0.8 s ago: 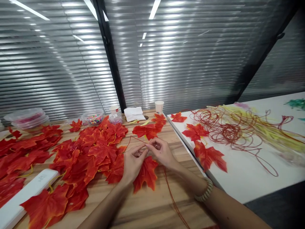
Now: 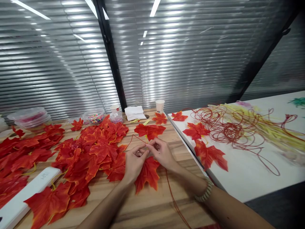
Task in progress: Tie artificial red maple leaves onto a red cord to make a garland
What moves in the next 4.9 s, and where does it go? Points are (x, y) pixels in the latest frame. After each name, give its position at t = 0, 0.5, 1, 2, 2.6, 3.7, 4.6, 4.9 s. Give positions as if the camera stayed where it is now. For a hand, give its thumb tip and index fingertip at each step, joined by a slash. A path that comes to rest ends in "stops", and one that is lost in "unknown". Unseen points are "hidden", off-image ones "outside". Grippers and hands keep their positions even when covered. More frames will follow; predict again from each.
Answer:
red garland cord: (169, 184) (167, 183) (166, 188) (166, 188) (165, 188) (173, 140) (180, 175) (187, 179)
red maple leaf sprig: (148, 167) (146, 165) (147, 164) (147, 166) (146, 165) (124, 110) (180, 139) (191, 145)
left hand: (150, 150)/(148, 145) (147, 146)/(147, 147) (146, 144)/(145, 146) (145, 147)/(145, 149) (143, 144)/(143, 147) (130, 84)/(127, 91) unknown
right hand: (147, 145)/(150, 149) (147, 143)/(149, 148) (148, 144)/(150, 149) (144, 148)/(145, 154) (145, 147)/(148, 154) (186, 164)/(176, 162) (174, 153)/(166, 149) (194, 161)/(187, 163)

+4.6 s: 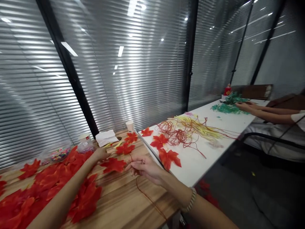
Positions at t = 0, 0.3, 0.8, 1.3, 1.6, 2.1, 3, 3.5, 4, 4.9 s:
red garland cord: (137, 181) (142, 183) (150, 181) (147, 183) (145, 187) (148, 183) (138, 187) (140, 191) stops
red maple leaf sprig: (137, 152) (148, 155) (141, 162) stops
red maple leaf sprig: (165, 151) (165, 151) (165, 151) (165, 151) (160, 149) (161, 128) (110, 167) (111, 164) (109, 166) (108, 166)
right hand: (131, 164)/(127, 163) (145, 166)/(144, 170) (152, 193)/(148, 200) (149, 197)/(147, 206) (150, 198)/(147, 206) (149, 191)/(148, 196) (114, 165)/(112, 167) (116, 166)/(111, 169) stops

